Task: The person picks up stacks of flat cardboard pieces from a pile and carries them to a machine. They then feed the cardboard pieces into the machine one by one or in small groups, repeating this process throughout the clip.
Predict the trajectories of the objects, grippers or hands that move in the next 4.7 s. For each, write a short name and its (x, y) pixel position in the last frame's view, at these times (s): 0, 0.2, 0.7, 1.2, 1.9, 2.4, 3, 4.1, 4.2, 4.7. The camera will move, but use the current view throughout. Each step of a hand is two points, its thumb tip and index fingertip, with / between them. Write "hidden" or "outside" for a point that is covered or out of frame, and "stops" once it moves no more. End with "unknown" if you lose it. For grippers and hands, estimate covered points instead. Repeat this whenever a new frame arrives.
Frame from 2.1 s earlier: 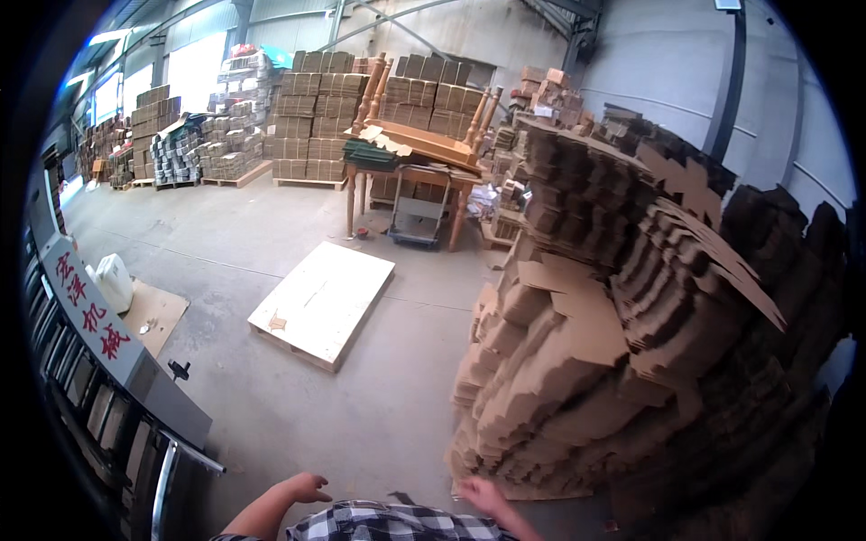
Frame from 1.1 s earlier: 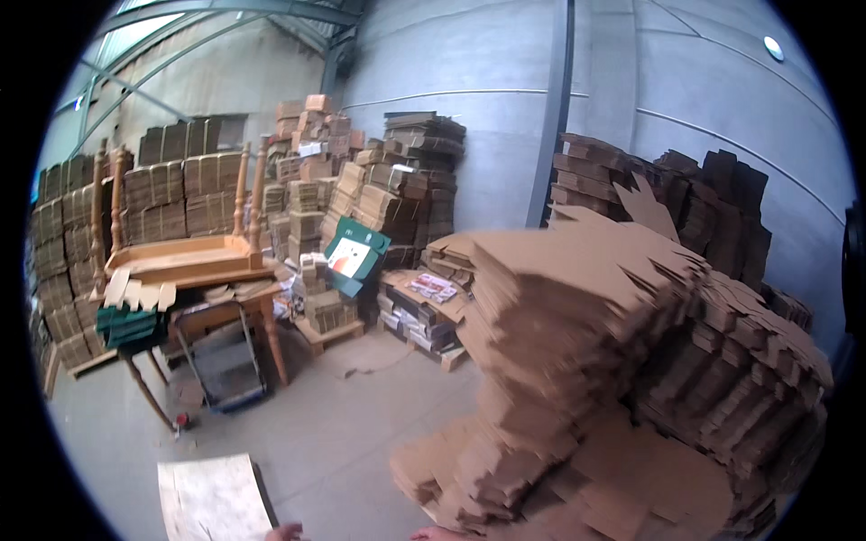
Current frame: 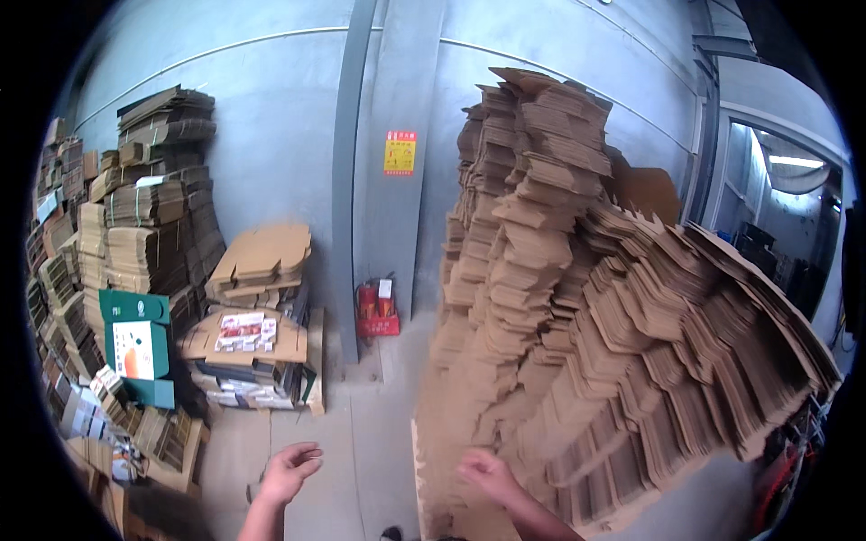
large stack of flat cardboard blanks: (558, 151) (558, 151) (558, 151) (589, 159) (609, 164) (616, 166) (619, 166) (579, 159) stops
left hand: (316, 466)/(313, 449) (345, 408)/(349, 394) (434, 209)/(438, 206) (527, 172)/(541, 187) (547, 172)/(568, 187) (550, 174)/(569, 187) (558, 174)/(576, 188) (523, 164)/(534, 173) stops
right hand: (461, 471)/(464, 456) (499, 401)/(518, 381) (634, 277)/(644, 277) (665, 254)/(656, 247) (663, 235)/(666, 236) (675, 245)/(689, 252) (664, 242)/(679, 246) (657, 220)/(658, 220) (652, 220)/(654, 221) (657, 219)/(661, 218)

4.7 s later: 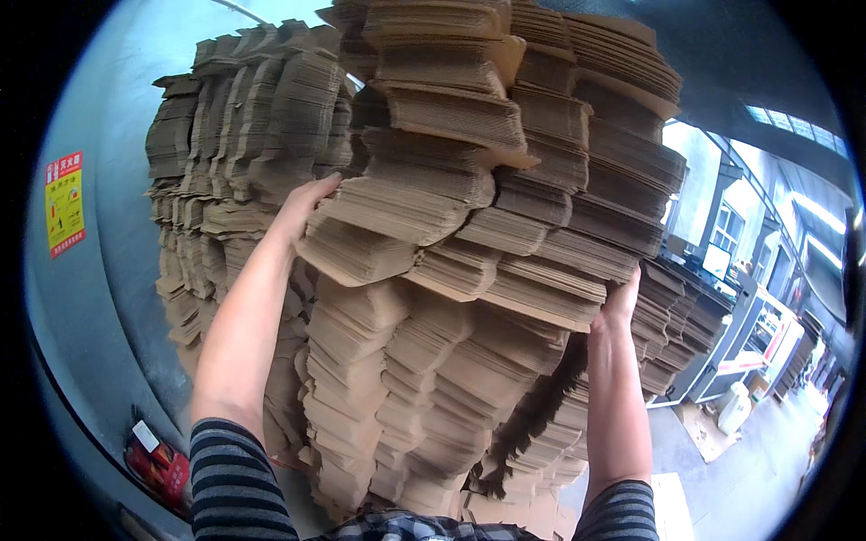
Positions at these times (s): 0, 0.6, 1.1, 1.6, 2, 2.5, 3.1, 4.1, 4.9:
large stack of flat cardboard blanks: (494, 162) (496, 168) (517, 185) (511, 171) (552, 123) (734, 205) (829, 340) (782, 366) (691, 317)
left hand: (334, 175)/(347, 185) (322, 156)/(326, 166) (326, 170)/(334, 176) (331, 170)/(337, 181) (349, 108)/(359, 130) (535, 131)/(544, 153) (761, 326)/(755, 330) (729, 380)/(724, 368) (648, 323)/(642, 313)
right hand: (635, 255)/(611, 243) (646, 249)/(618, 240) (643, 262)/(612, 251) (657, 250)/(629, 244) (710, 238)/(686, 227) (835, 314)/(814, 302) unknown

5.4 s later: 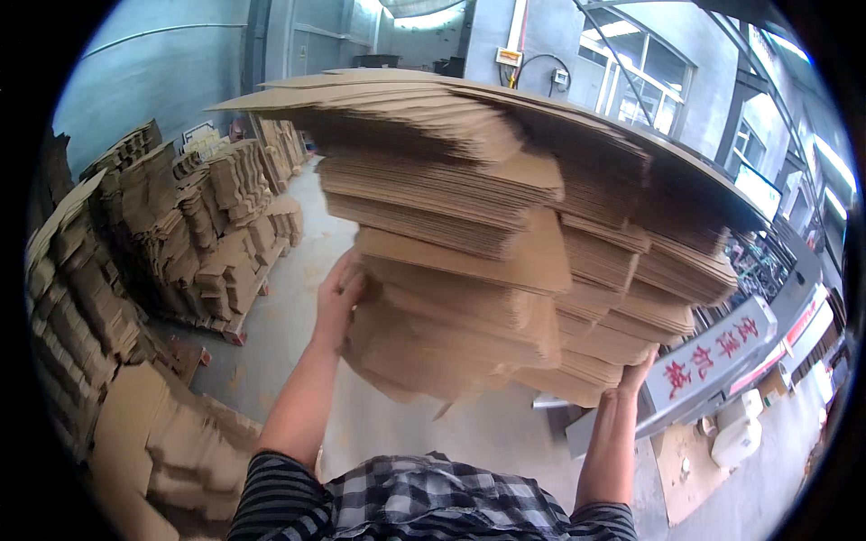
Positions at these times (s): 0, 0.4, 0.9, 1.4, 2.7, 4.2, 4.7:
large stack of flat cardboard blanks: (507, 237) (425, 175) (386, 141) (381, 121) (472, 103) (486, 152) (491, 177)
left hand: (363, 278)/(356, 255) (320, 215)/(309, 205) (290, 185)/(287, 183) (300, 158)/(296, 157) (447, 107)/(451, 108) (509, 165)/(519, 170) (514, 195)/(518, 204)
right hand: (656, 336)/(634, 319) (549, 233)/(527, 224) (469, 163)/(453, 161) (447, 134)/(435, 134) (502, 126)/(503, 125) (431, 143)/(433, 150) (428, 161)/(432, 170)

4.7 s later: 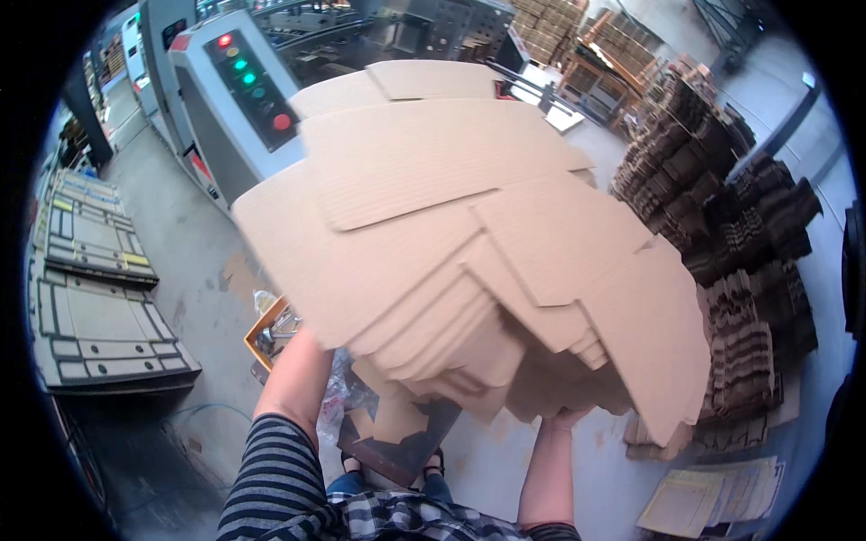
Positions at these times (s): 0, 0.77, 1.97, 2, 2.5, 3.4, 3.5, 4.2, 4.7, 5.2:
large stack of flat cardboard blanks: (474, 250) (413, 257) (321, 304) (319, 305) (418, 321) stops
small bundle of flat cardboard blanks: hidden hidden hidden hidden hidden (399, 369) (411, 365) (535, 274) (478, 295) (461, 303)
left hand: (362, 265)/(364, 250) (293, 302)/(291, 286) (325, 486)/(301, 461) (337, 498)/(310, 473) (520, 540)/outside (604, 429)/(567, 471) (606, 426)/(571, 467) (731, 313)/(776, 399) (656, 322)/(706, 411) (633, 321)/(686, 421)
right hand: (608, 378)/(594, 349) (578, 338)/(555, 326) (532, 274)/(527, 275) (529, 270)/(523, 271) (402, 130)/(380, 133) (208, 222)/(214, 248) (211, 219)/(214, 246) (249, 75)/(181, 112) (260, 146)/(191, 176) (265, 146)/(192, 185)

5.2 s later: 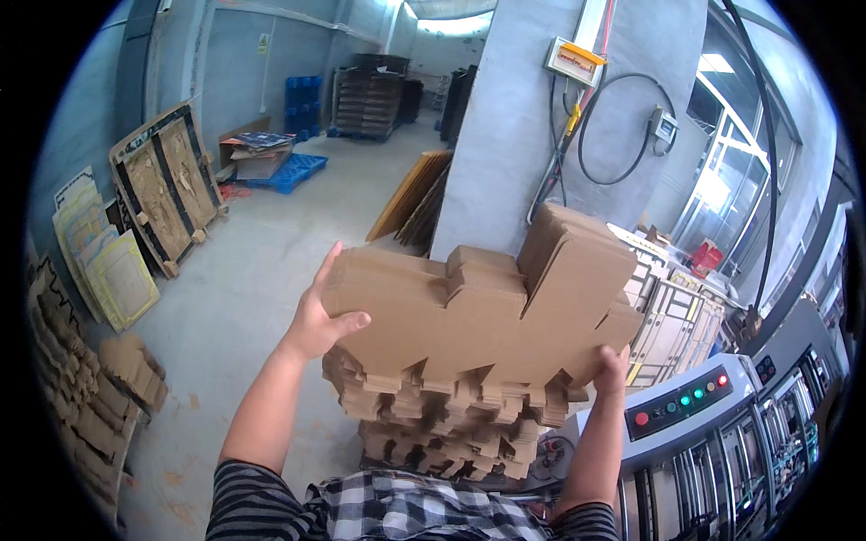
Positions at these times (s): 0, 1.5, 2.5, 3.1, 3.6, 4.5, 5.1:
small bundle of flat cardboard blanks: (480, 308) (491, 306) (718, 416) hidden hidden outside outside
left hand: (367, 317)/(338, 247) (444, 329)/(428, 245) (602, 411)/(656, 338) (744, 480)/(775, 426) unknown
right hand: (605, 352)/(607, 324) (579, 351)/(585, 326) (653, 479)/(692, 460) unknown

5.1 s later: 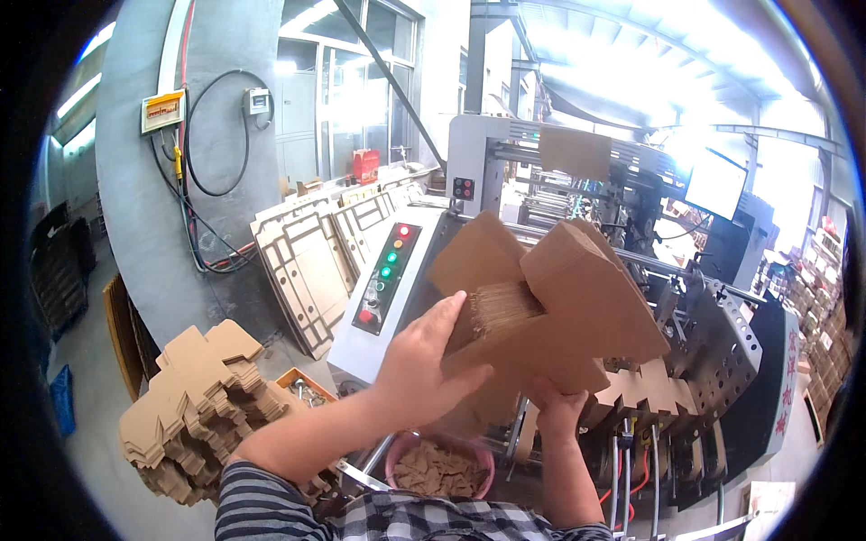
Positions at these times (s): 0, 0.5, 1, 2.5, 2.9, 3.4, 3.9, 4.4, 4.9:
small bundle of flat cardboard blanks: (534, 325) (531, 351) (539, 354) (624, 342) (704, 341) (665, 390) (667, 383) (638, 400) (635, 400)
left hand: (473, 365)/(459, 298) (469, 305)/(484, 252) (471, 339)/(474, 297) (466, 259)/(468, 219) (479, 395)/(492, 363) (415, 453)/(420, 440) (414, 484)/(416, 471) (412, 489)/(413, 478) (421, 498)/(422, 486)
right hand: (538, 380)/(557, 358) (555, 410)/(574, 368) (539, 417)/(555, 397) (680, 375)/(677, 360) (747, 366)/(739, 362) (689, 400)/(688, 402) (701, 403)/(695, 402) (667, 401)/(660, 422) (649, 406)/(646, 417)

